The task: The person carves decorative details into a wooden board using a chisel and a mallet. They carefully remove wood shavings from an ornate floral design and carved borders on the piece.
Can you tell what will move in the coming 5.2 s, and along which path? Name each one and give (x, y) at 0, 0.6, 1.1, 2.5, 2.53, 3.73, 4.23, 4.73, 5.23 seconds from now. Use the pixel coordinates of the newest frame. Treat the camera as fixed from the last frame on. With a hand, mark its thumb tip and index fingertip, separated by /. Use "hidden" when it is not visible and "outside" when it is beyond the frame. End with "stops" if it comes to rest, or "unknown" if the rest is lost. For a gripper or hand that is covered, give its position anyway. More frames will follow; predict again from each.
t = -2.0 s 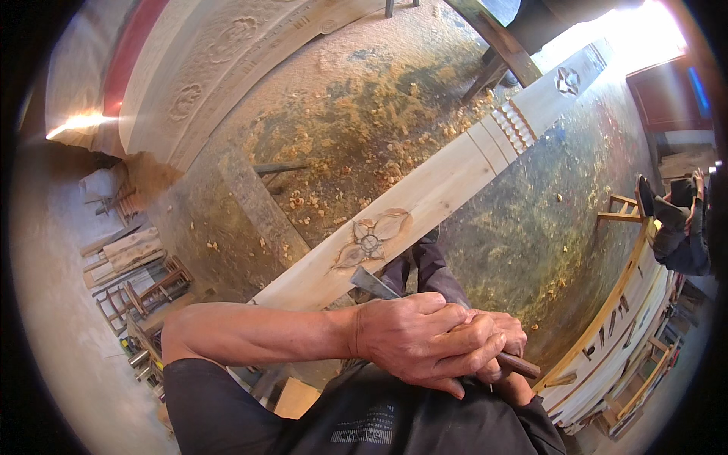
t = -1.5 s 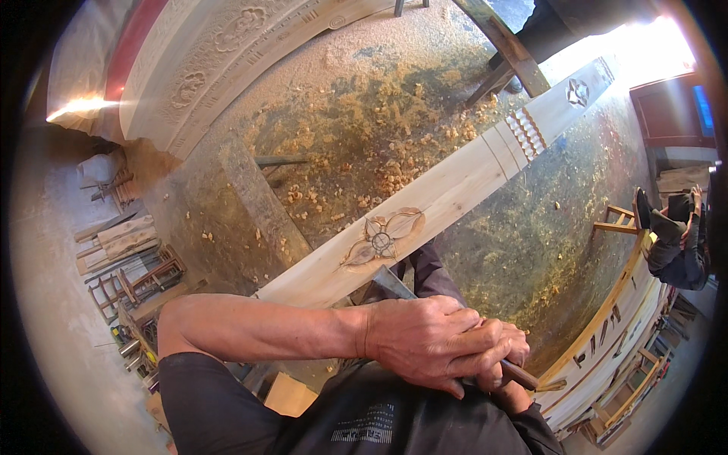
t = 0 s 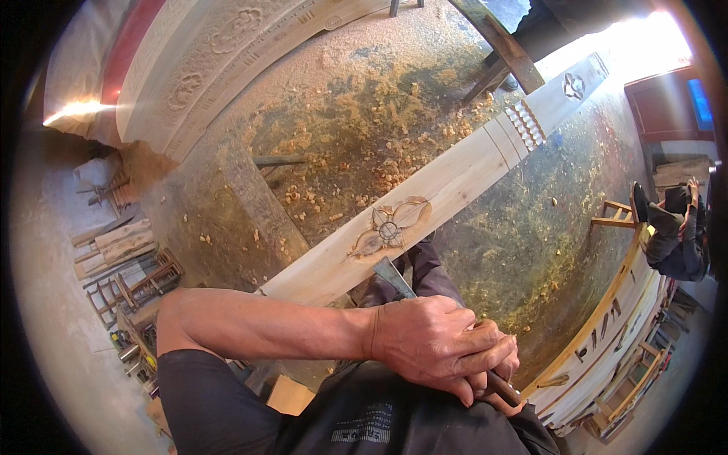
wood-handled steel chisel: (445, 331) (444, 334) (470, 318) (477, 311) (477, 311) (472, 306) (465, 318) (439, 328) (453, 321)
left hand: (466, 395)/(510, 334) (471, 404)/(511, 335) (477, 374)/(514, 309) (488, 348)/(513, 293) (489, 347)/(514, 293) (494, 335)/(509, 285) (481, 327)/(507, 292) (480, 365)/(512, 340) (474, 346)/(507, 323)
right hand: (474, 350)/(462, 330) (471, 360)/(457, 337) (497, 346)/(481, 326) (502, 333)/(486, 320) (503, 332)/(487, 318) (502, 326)/(485, 315) (487, 342)/(473, 324) (448, 354)/(465, 357) (467, 330)/(474, 333)

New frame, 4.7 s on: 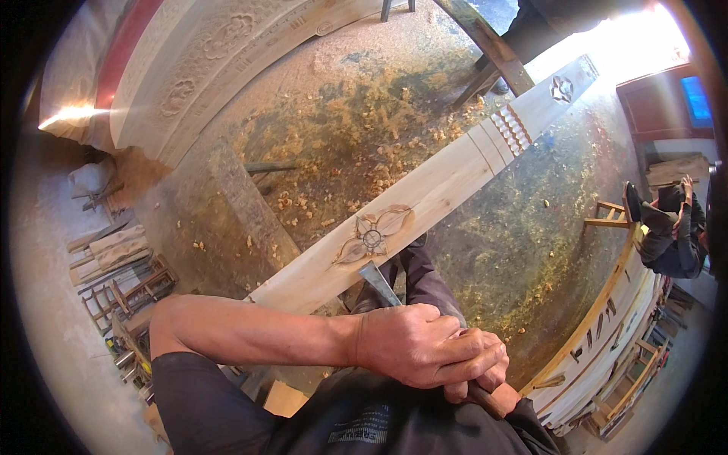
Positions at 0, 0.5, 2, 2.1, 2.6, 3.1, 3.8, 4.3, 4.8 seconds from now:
wood-handled steel chisel: (425, 333) (439, 326) (430, 333) (423, 336) (438, 328) (452, 321) (513, 286) (443, 93) (436, 104)
left hand: (467, 369)/(497, 344) (460, 351)/(492, 328) (456, 351)/(486, 329) (457, 357)/(490, 338) (455, 348)/(486, 324) (474, 339)/(504, 315) (478, 325)/(511, 276) (408, 156)/(416, 156) (418, 146)/(412, 168)
right hand: (435, 359)/(452, 361) (455, 334)/(462, 337) (432, 348)/(447, 343) (431, 349)/(444, 344) (442, 348)/(450, 340) (463, 349)/(469, 333) (580, 295)/(546, 254) (502, 2)/outside (487, 19)/(456, 21)

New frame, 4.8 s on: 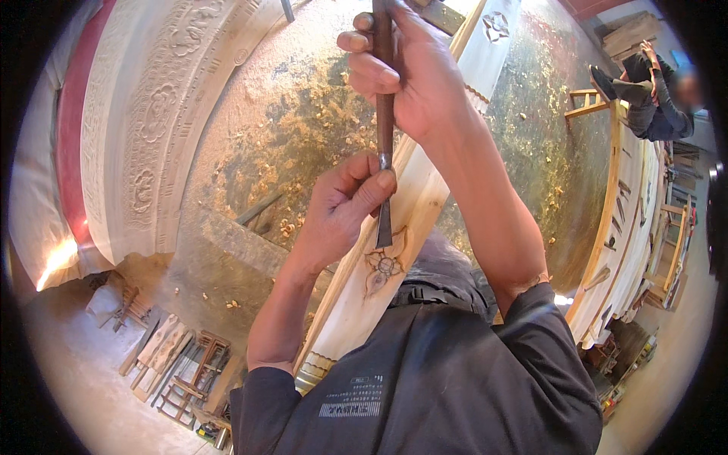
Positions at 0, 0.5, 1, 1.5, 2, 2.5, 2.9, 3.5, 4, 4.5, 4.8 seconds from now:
wood-handled steel chisel: (384, 123) (383, 125) (383, 129) (393, 131) (391, 134) (388, 135) (392, 134) (390, 136) (404, 132) (400, 125) (394, 126)
left hand: (386, 172)/(390, 190) (354, 108)/(399, 151) (359, 110)/(388, 169) (417, 141)/(401, 171) (412, 146)/(393, 176) (415, 148)/(397, 177) (416, 150)/(404, 178) (416, 155)/(408, 177) (375, 130)/(398, 175) (385, 127)/(404, 168) (376, 123)/(400, 164)
right hand: (393, 4)/(363, 24) (387, 9)/(365, 28) (392, 2)/(373, 29) (412, 5)/(392, 35) (409, 8)/(387, 40) (403, 10)/(384, 43) (411, 14)/(391, 48) (414, 23)/(395, 57) (443, 7)/(417, 27) (430, 8)/(400, 37) outside/(390, 33)

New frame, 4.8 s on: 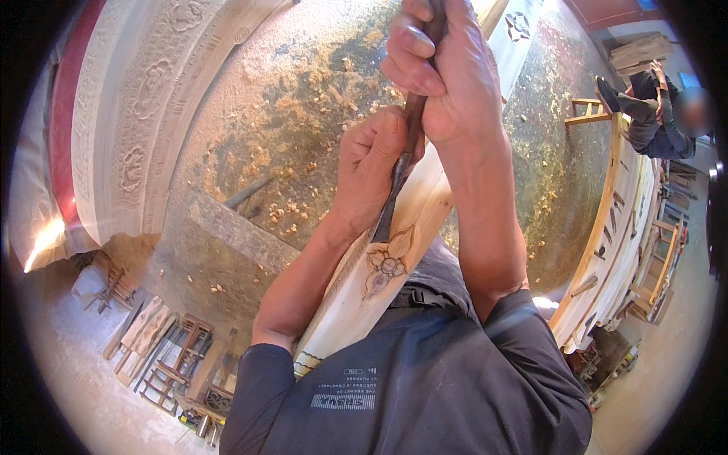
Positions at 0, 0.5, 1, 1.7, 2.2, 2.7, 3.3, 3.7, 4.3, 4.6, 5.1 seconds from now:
wood-handled steel chisel: (413, 117) (396, 121) (384, 124) (466, 131) (438, 132) (432, 128) (421, 132) (410, 132) (392, 134) (387, 134) (518, 161)
left hand: (393, 112)/(413, 158) (389, 109)/(400, 164) (376, 114)/(392, 170) (284, 143)/(303, 174) (416, 146)/(416, 163) (430, 138)/(435, 165) (424, 114)/(424, 158) (409, 111)/(412, 158) (384, 110)/(396, 153) (374, 114)/(390, 157) (374, 245)/(366, 222)
right hand: outside/(418, 16) outside/(392, 21) outside/(372, 29) (517, 30)/(504, 41) (492, 20)/(468, 39) (487, 13)/(449, 4) (463, 6)/(441, 28) (445, 1)/(421, 27) outside/(388, 27) outside/(384, 25) (559, 70)/(558, 91)

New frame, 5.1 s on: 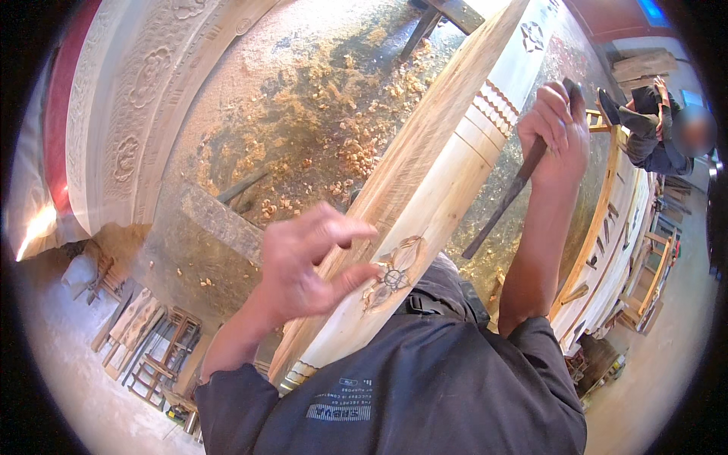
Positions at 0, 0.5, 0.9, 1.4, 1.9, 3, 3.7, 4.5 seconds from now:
wood-handled steel chisel: (526, 173) (521, 191) (493, 175) (459, 155) (462, 156) (444, 159) (444, 158) (453, 156)
left hand: (378, 255)/(372, 230) (370, 276)/(363, 267) (342, 254)/(331, 252) (338, 229)/(337, 218) (343, 226)/(346, 216) (391, 229)/(395, 208) (384, 225)/(390, 209) (388, 229)/(398, 209)
right hand: (573, 85)/(571, 106) (568, 114)/(565, 132) (569, 88)/(561, 109) (541, 56)/(522, 80) (540, 54)/(527, 75) (518, 55)/(506, 85) (522, 58)/(501, 80) (535, 53)/(522, 87)

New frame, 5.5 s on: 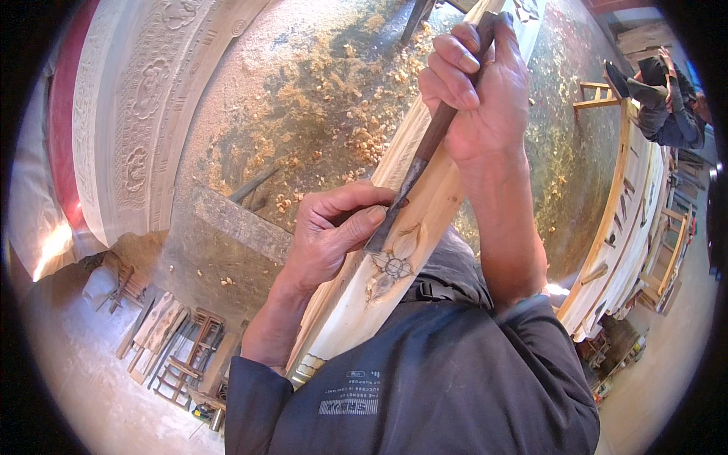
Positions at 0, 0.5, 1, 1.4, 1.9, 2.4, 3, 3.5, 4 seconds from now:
wood-handled steel chisel: (431, 139) (425, 137) (488, 139) (491, 144) (486, 144) (478, 145) (442, 128) (332, 101) (337, 103)
left hand: (379, 213)/(389, 199) (365, 216)/(375, 199) (365, 274)/(379, 255) (356, 274)/(351, 269) (365, 266)/(376, 252) (328, 214)/(299, 225) (363, 238)/(345, 232) (340, 152)/(387, 149) (300, 118)/(379, 132)
right hand: (501, 20)/(476, 44) (513, 24)/(486, 42) (574, 47)/(559, 67) (569, 51)/(559, 72) (561, 50)/(552, 75) (557, 46)/(547, 72) outside/(483, 29) outside outside

